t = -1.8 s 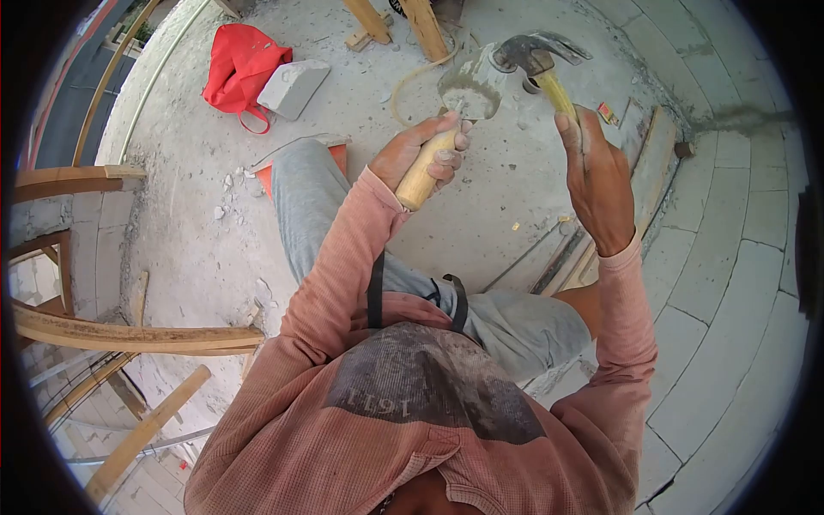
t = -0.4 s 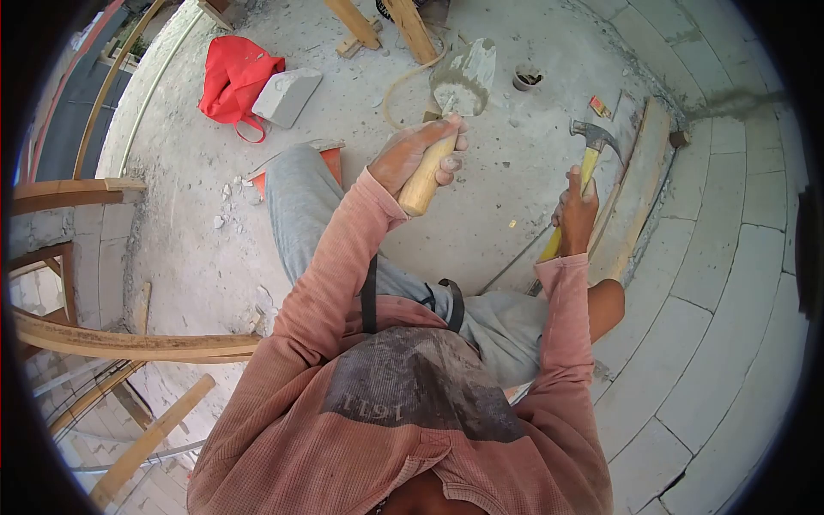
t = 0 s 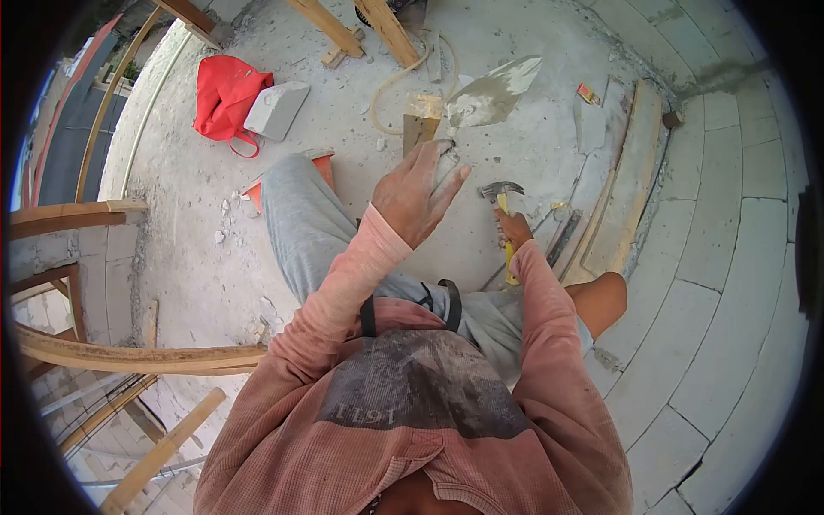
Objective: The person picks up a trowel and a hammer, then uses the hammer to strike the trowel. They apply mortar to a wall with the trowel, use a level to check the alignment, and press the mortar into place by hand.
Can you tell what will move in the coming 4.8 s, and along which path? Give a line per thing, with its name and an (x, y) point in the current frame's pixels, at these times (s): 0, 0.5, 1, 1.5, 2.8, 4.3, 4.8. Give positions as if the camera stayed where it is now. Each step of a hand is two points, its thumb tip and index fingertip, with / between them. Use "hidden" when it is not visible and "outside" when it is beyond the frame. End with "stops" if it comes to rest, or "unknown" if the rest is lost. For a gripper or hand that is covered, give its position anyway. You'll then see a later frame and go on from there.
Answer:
wooden-handled trowel: (461, 118) (459, 154) (480, 176) (481, 186) (484, 179) (474, 183) (471, 180)
left hand: (464, 174)/(443, 141) (444, 201)/(435, 170) (472, 196)/(467, 196) (476, 187)/(479, 197) (474, 170)/(487, 187) (467, 165)/(475, 190) (461, 154)/(475, 167)
right hand: (494, 204)/(496, 220) (511, 172)/(506, 177) (501, 176)/(498, 169) (511, 174)/(502, 172) (520, 161)/(505, 161) (507, 163)/(489, 163) (476, 201)/(453, 215)

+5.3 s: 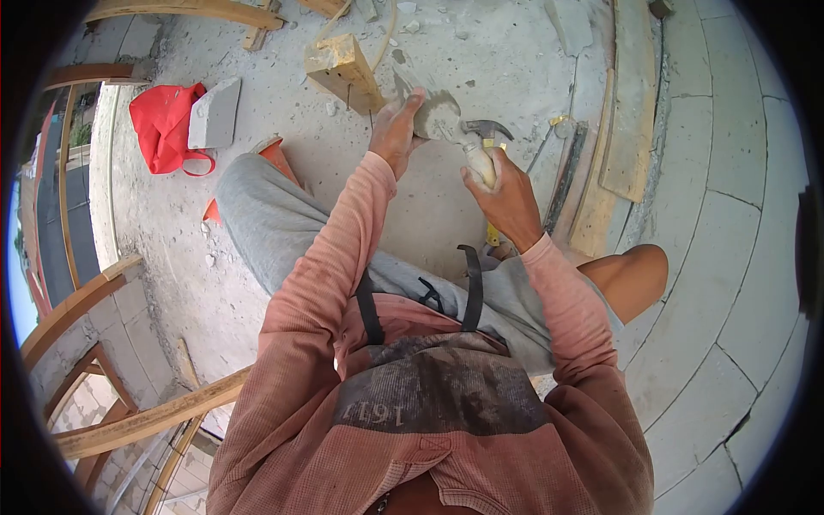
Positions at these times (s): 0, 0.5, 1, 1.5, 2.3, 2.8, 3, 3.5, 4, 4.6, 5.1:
wooden-handled trowel: (448, 129) (449, 120) (454, 105) (443, 108) (455, 124) (453, 123) (454, 127) (452, 116) (446, 110) (433, 109) (439, 116)
left hand: (416, 83)/(428, 95) (425, 90)/(430, 89) (447, 116)/(447, 100) (437, 109)/(442, 97) (449, 128)/(458, 124) (446, 129)/(456, 137) (451, 136)/(456, 141) (454, 139)/(437, 116) (442, 131)/(430, 112) (428, 127)/(420, 119) (436, 148)/(420, 136)
right hand: (466, 167)/(483, 154) (465, 168)/(483, 152) (458, 159)/(477, 147) (448, 149)/(458, 146) (487, 106)/(489, 95) (482, 102)/(488, 92) (480, 103)/(488, 97) (468, 101)/(478, 94) (459, 113)/(478, 91) (483, 84)/(539, 45) (502, 102)/(494, 81)

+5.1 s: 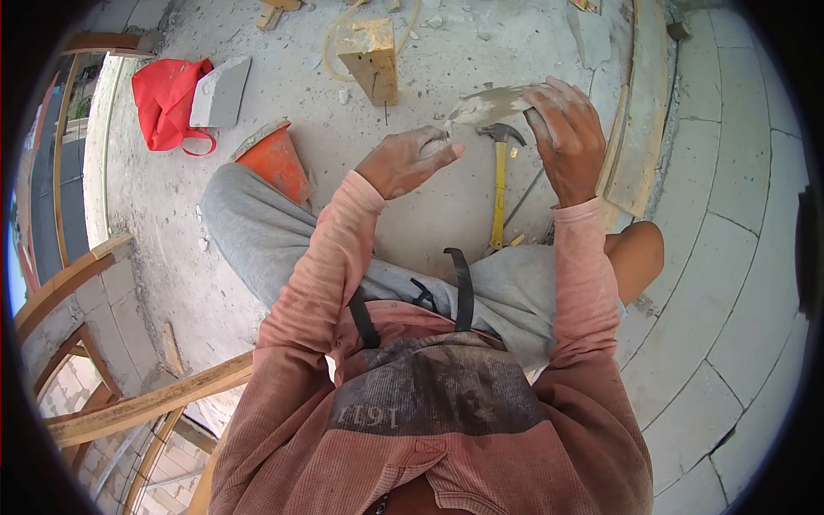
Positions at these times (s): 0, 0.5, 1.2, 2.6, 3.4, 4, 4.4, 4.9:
wooden-handled trowel: (466, 118) (399, 48) (367, 18) (324, 57) (334, 46) (335, 50) (339, 41) (340, 40)
yellow-handled claw hammer: (500, 183) (500, 183) (500, 183) (500, 183) (500, 183) (503, 176) (543, 43) outside
wooden block with nails: (369, 62) (369, 62) (369, 62) (351, 79) (341, 82) (313, 80) stops
left hand: (460, 151)/(440, 135) (396, 117)/(344, 68) (377, 78)/(338, 33) (346, 123)/(305, 74) (349, 117)/(310, 65) (350, 121)/(316, 70) (352, 116)/(321, 63) (354, 113)/(325, 59)
right hand: (532, 112)/(529, 90) (489, 13)/outside outside (345, 82)/(364, 47) (344, 79)/(372, 39) (487, 179)/(512, 165) (536, 78)/(536, 66) (456, 37)/(464, 4)

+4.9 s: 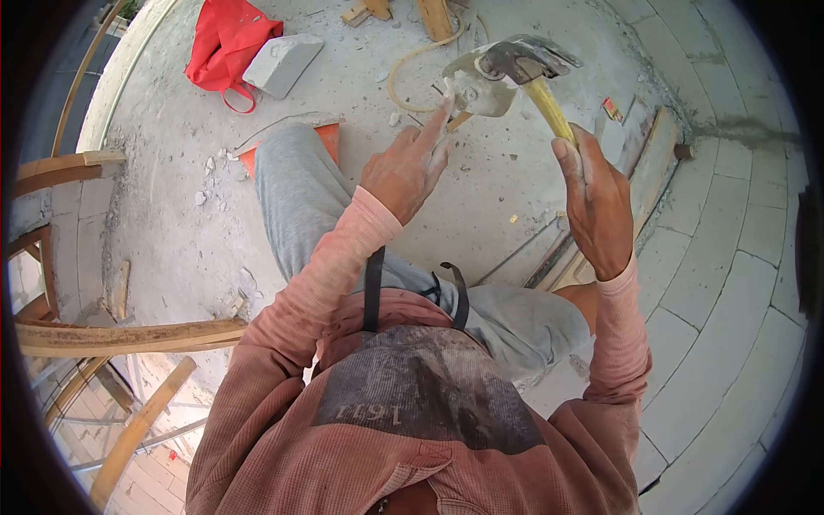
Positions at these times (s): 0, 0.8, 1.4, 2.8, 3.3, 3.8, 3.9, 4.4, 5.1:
wooden-handled trowel: (463, 94) (464, 98) (463, 96) (458, 98) (459, 95) (456, 99) (461, 96) (456, 92) (446, 122)
yellow-handled claw hammer: (558, 122) (565, 138) (714, 137) (577, 130) (632, 102) (564, 125) (649, 110) (552, 135) (518, 221)
left hand: (447, 153)/(444, 100) (444, 142)/(415, 113) (446, 140)/(416, 140) (443, 141)/(415, 142) (441, 136)/(411, 138) (442, 140)/(411, 142) (443, 139)/(413, 142) (442, 135)/(409, 140) (465, 147)/(436, 93)
right hand: (561, 151)/(570, 129) (558, 162)/(572, 156) (618, 133)/(633, 128) (553, 151)/(574, 147) (610, 126)/(623, 124) (566, 157)/(582, 148) (619, 131)/(634, 124) (550, 161)/(566, 159) (509, 204)/(510, 214)

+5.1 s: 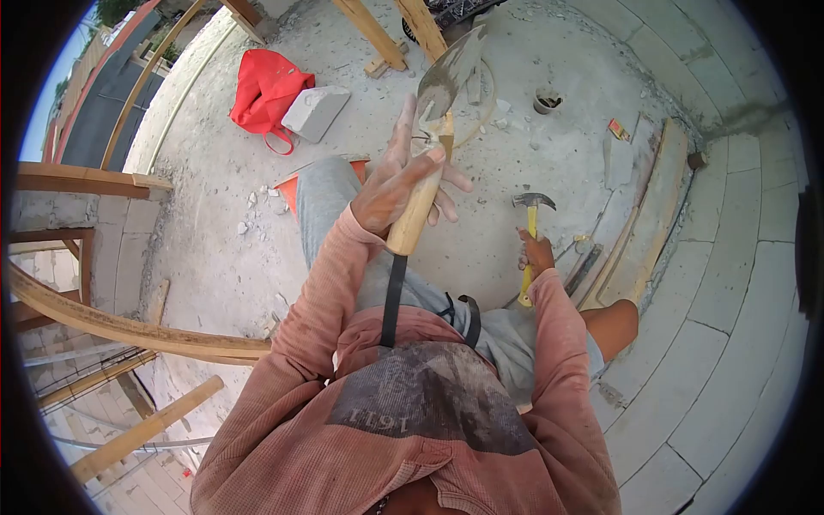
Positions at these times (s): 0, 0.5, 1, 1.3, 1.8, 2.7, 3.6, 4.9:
wooden-handled trowel: (430, 135) (418, 139) (458, 151) (464, 156) (475, 157) (476, 175) (479, 225) (480, 233)
yellow-handled claw hammer: (530, 242) (519, 253) (517, 280) stops
left hand: (440, 147)/(426, 118) (396, 153)/(425, 142) (438, 153)/(453, 151) (434, 137)/(443, 140) (450, 156)/(449, 142) (478, 189)/(472, 171) (463, 244)/(450, 240) (465, 229)/(461, 261)
right hand: (521, 226)/(523, 236) (510, 235)/(516, 245) (464, 231)/(472, 215) (480, 230)/(498, 205) (477, 230)/(502, 202) (470, 229)/(493, 192) (535, 211)/(510, 185) (531, 203)/(501, 185)

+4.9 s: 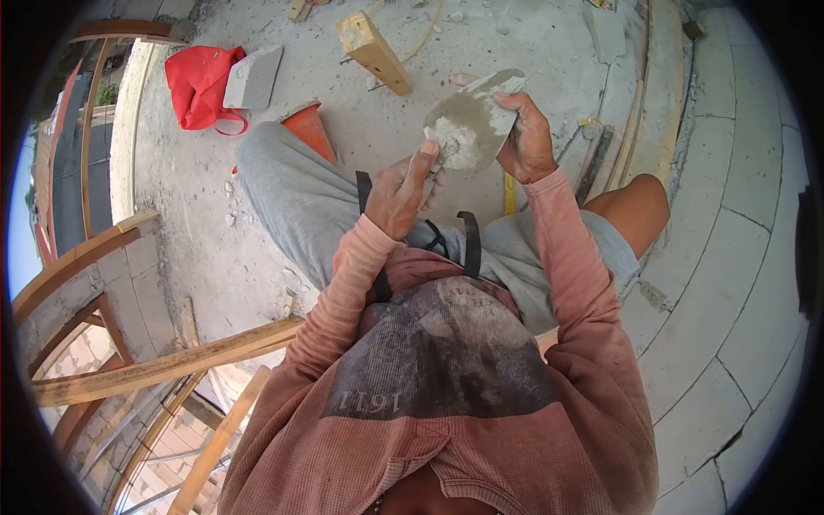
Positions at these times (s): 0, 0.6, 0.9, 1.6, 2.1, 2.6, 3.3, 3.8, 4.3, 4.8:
left hand: (428, 146)/(440, 183) (446, 156)/(458, 156) (447, 150)/(455, 152) (432, 143)/(453, 163) (438, 158)/(455, 171) (428, 152)/(453, 167) (424, 147)/(449, 158) (425, 144)/(450, 158) (423, 139)/(450, 157) (418, 138)/(448, 157)
right hand: (504, 91)/(461, 80) (498, 93)/(458, 83) (491, 94)/(456, 88) (492, 95)/(459, 89) (494, 92)/(455, 86) (493, 93)/(452, 84) (491, 89)/(454, 85) (489, 84)/(453, 83) stops

